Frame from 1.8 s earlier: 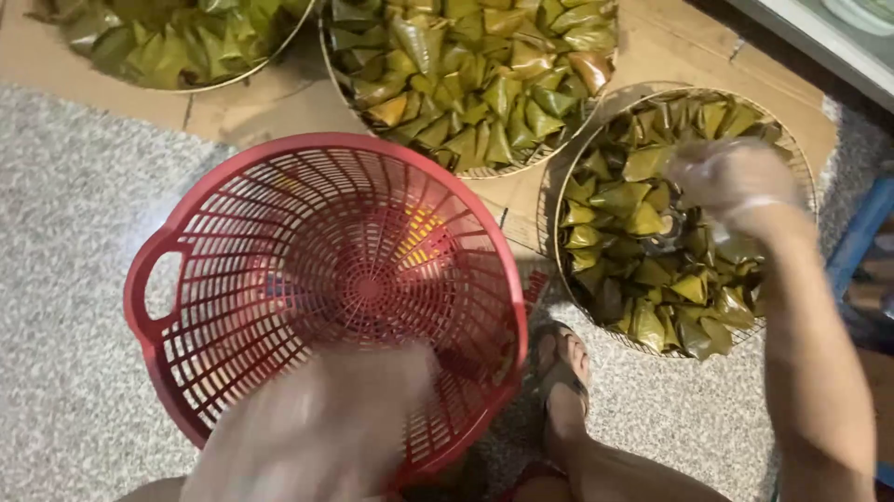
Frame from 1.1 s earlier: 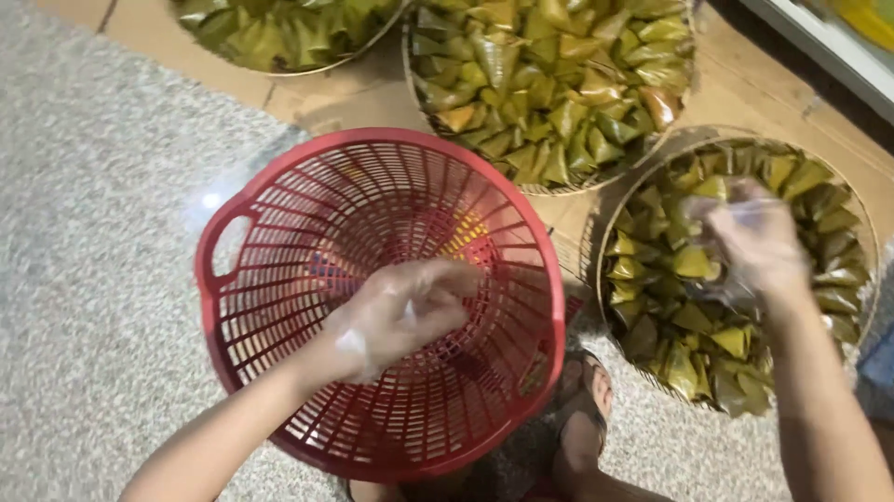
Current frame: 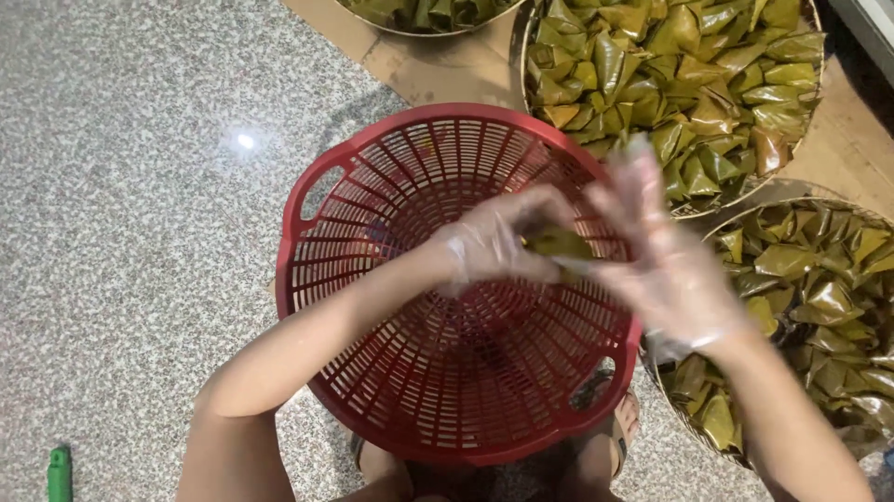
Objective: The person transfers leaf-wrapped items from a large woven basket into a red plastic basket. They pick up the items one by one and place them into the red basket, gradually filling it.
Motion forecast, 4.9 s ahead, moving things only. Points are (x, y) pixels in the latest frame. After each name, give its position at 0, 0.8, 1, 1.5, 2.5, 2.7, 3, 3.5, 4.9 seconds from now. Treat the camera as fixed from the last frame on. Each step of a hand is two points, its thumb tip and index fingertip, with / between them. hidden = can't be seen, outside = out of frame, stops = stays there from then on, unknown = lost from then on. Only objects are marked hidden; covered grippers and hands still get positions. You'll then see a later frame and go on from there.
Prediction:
green leaf-wrapped pyramid cake: (557, 250) (501, 205) (507, 212) stops
green leaf-wrapped pyramid cake: hidden hidden (779, 253) (829, 247) (522, 245) (515, 241) (519, 239) stops
green leaf-wrapped pyramid cake: hidden hidden hidden hidden hidden hidden (762, 267) (802, 252) (467, 191)
left hand: (557, 277)/(572, 223) (489, 225)/(502, 182) (498, 239)/(490, 165) (554, 237)/(596, 198) (516, 250)/(524, 232) (503, 255)/(515, 222) (508, 255)/(522, 222) (602, 277)/(624, 232) (470, 219)/(478, 176)
right hand: (602, 265)/(656, 140) (722, 256)/(767, 231) (744, 262)/(770, 242) (829, 243)/(850, 229) (782, 256)/(795, 228) (786, 264)/(792, 241) (744, 282)/(747, 264) (825, 262)/(826, 251) (746, 256)/(783, 170)

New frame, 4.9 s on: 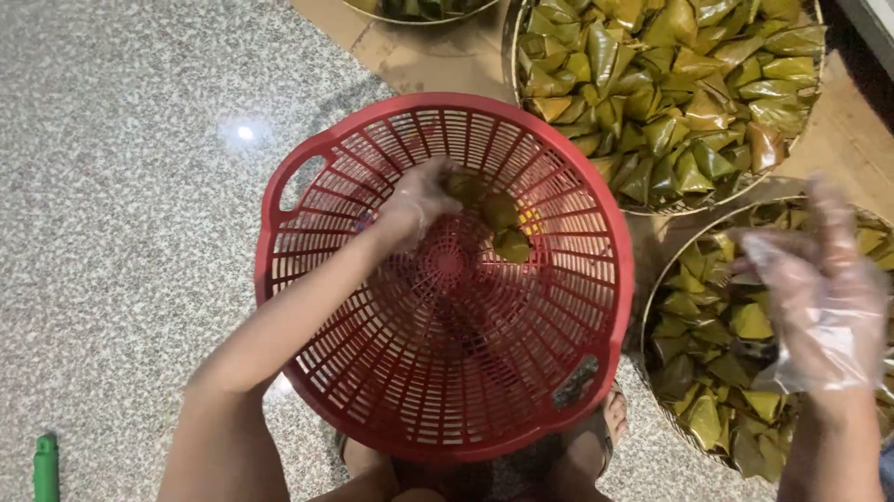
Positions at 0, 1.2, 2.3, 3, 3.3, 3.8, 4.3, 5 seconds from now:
green leaf-wrapped pyramid cake: (465, 188) (483, 194) stops
green leaf-wrapped pyramid cake: (750, 322) (750, 322) (742, 294) (641, 291) (624, 326) (596, 314) (593, 298) (478, 318)
left hand: (468, 216)/(477, 173) (498, 257)/(471, 175) (502, 275)/(508, 249) (628, 332)/(651, 239) (604, 352)/(637, 264) (593, 361)/(620, 264) (567, 329)/(608, 265) (479, 315)/(489, 291)
right hand: (749, 263)/(789, 177) (821, 283)/(820, 272) (750, 296)/(758, 274) (681, 303)/(670, 293) (651, 311)/(613, 301) (626, 334)/(604, 298) (607, 342)/(587, 305) (680, 298)/(685, 260)

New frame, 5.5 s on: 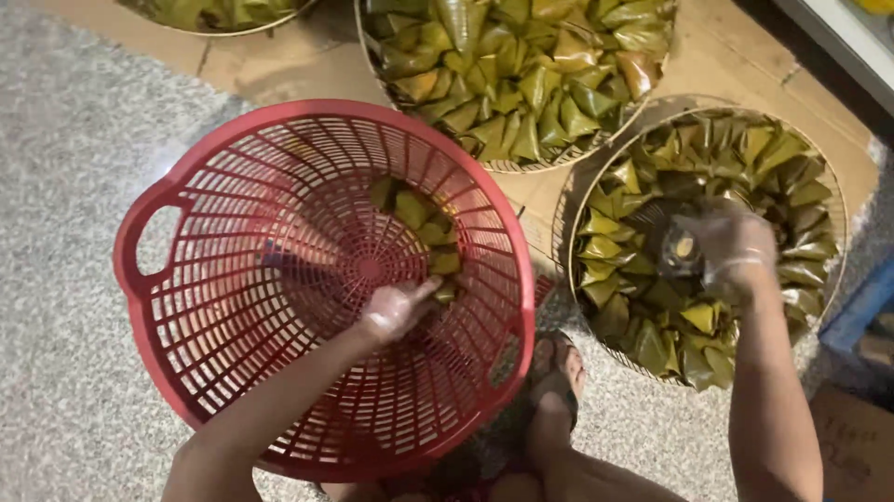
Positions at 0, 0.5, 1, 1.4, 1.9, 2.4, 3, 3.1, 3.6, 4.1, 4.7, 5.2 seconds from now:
green leaf-wrapped pyramid cake: hidden (661, 197) (564, 293) (336, 216) (353, 192) stops
green leaf-wrapped pyramid cake: hidden hidden hidden hidden hidden (662, 191) (527, 301) (518, 299) (491, 301) (496, 302) (416, 268) (313, 219)
left hand: (428, 304)/(439, 277) (418, 321)/(427, 268) (550, 345)/(566, 237) (350, 239)/(332, 195) (348, 190)/(346, 173) (375, 204)/(408, 170) (514, 319)/(524, 279) (502, 296)/(508, 275) (499, 308)/(494, 264) (493, 326)/(494, 261) (419, 285)/(432, 233) (310, 216)/(312, 201)
right hand: (695, 207)/(703, 200) (655, 202)/(654, 193) (634, 301)/(636, 281) (627, 232)/(625, 215) (670, 172)/(674, 171) (669, 191)/(678, 183) (574, 289)/(564, 265) (549, 292)/(535, 247) (484, 335)/(506, 226) (492, 338)/(511, 238) (516, 341)/(528, 264) (551, 296)/(549, 257)

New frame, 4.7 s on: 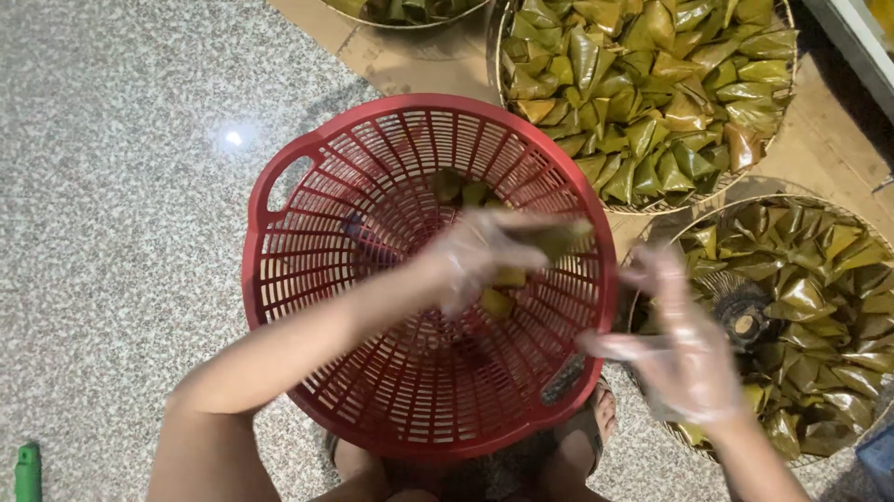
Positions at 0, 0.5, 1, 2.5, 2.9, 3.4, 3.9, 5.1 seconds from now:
green leaf-wrapped pyramid cake: (555, 240) (417, 190) hidden (412, 187) stops
left hand: (538, 260)/(556, 220) (411, 187)/(416, 175) (458, 207)/(468, 177) (713, 273)/(702, 261) (756, 250)/(756, 239) (739, 317)/(739, 290) (689, 346)/(693, 336) (551, 307)/(565, 294)
right hand: (610, 337)/(666, 260) (644, 308)/(651, 272) (622, 249)/(675, 193) (804, 245)/(721, 200) (810, 258)/(773, 202) (794, 238)/(722, 195) (774, 225)/(753, 176) (775, 240)/(773, 228)

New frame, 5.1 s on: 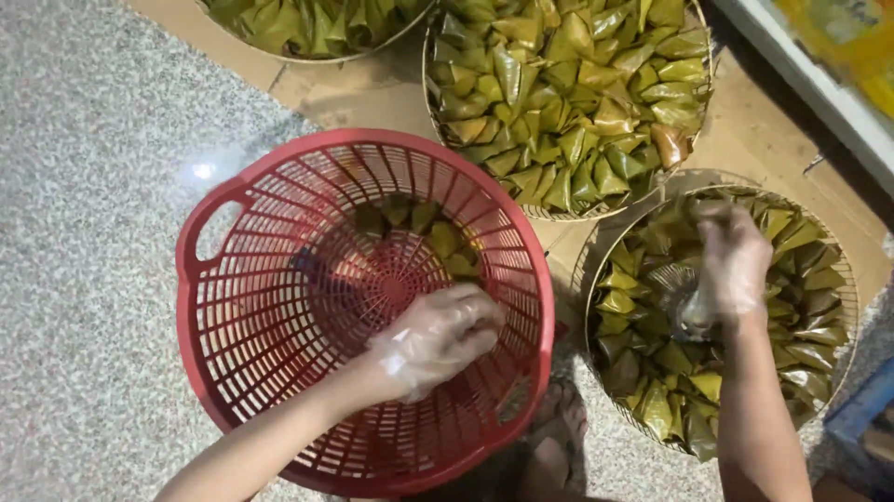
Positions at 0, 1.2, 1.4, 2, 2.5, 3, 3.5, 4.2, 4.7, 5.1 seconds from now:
green leaf-wrapped pyramid cake: (684, 223) (439, 325) (433, 355) (332, 238) (320, 229) stops
green leaf-wrapped pyramid cake: hidden hidden hidden hidden hidden (692, 245) (658, 250) (472, 331) (460, 321) (400, 336)
left hand: (488, 330)/(501, 316) (426, 374)/(417, 271) (440, 385)/(431, 307) (324, 231)/(323, 218) (358, 252)/(319, 209) (337, 245)/(330, 188) (397, 285)/(404, 213) (479, 362)/(483, 298) (467, 348)/(469, 283) (394, 341)/(408, 323)
right hand: (706, 225)/(702, 214) (451, 323)/(449, 296) (453, 317)/(448, 297) (548, 299)/(539, 271) (659, 264)/(657, 243) (697, 256)/(705, 239) (709, 265)/(722, 256) (483, 368)/(484, 277) (476, 351)/(467, 296) (624, 275)/(640, 216)

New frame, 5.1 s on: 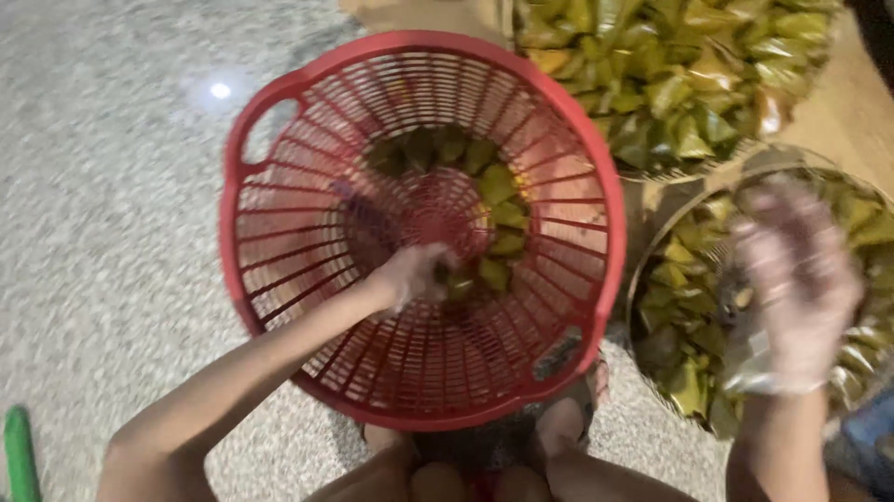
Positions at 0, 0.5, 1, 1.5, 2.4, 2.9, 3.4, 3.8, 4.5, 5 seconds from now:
green leaf-wrapped pyramid cake: hidden (703, 257) (732, 272) (586, 299) (456, 304) (447, 301) stops
green leaf-wrapped pyramid cake: hidden hidden hidden hidden (746, 266) (587, 303) (419, 280) (426, 294) (408, 310) (408, 310)
green leaf-wrapped pyramid cake: hidden hidden hidden hidden hidden hidden hidden (738, 215) (579, 314) (560, 296)
left hand: (446, 289)/(462, 272) (446, 295)/(456, 268) (447, 276)/(459, 252) (573, 335)/(597, 259) (437, 300)/(433, 289) (554, 357)/(573, 263) (402, 294)/(433, 278) (399, 293)/(429, 293) (574, 361)/(593, 264) (535, 327)/(552, 267)
right hand: (732, 248)/(762, 188) (680, 276)/(687, 250) (762, 283)/(765, 268) (662, 321)/(662, 287) (732, 273)/(760, 246) (635, 302)/(658, 275) (754, 235)/(763, 213) (731, 234)/(765, 192) (591, 330)/(594, 283) (551, 334)/(556, 272)

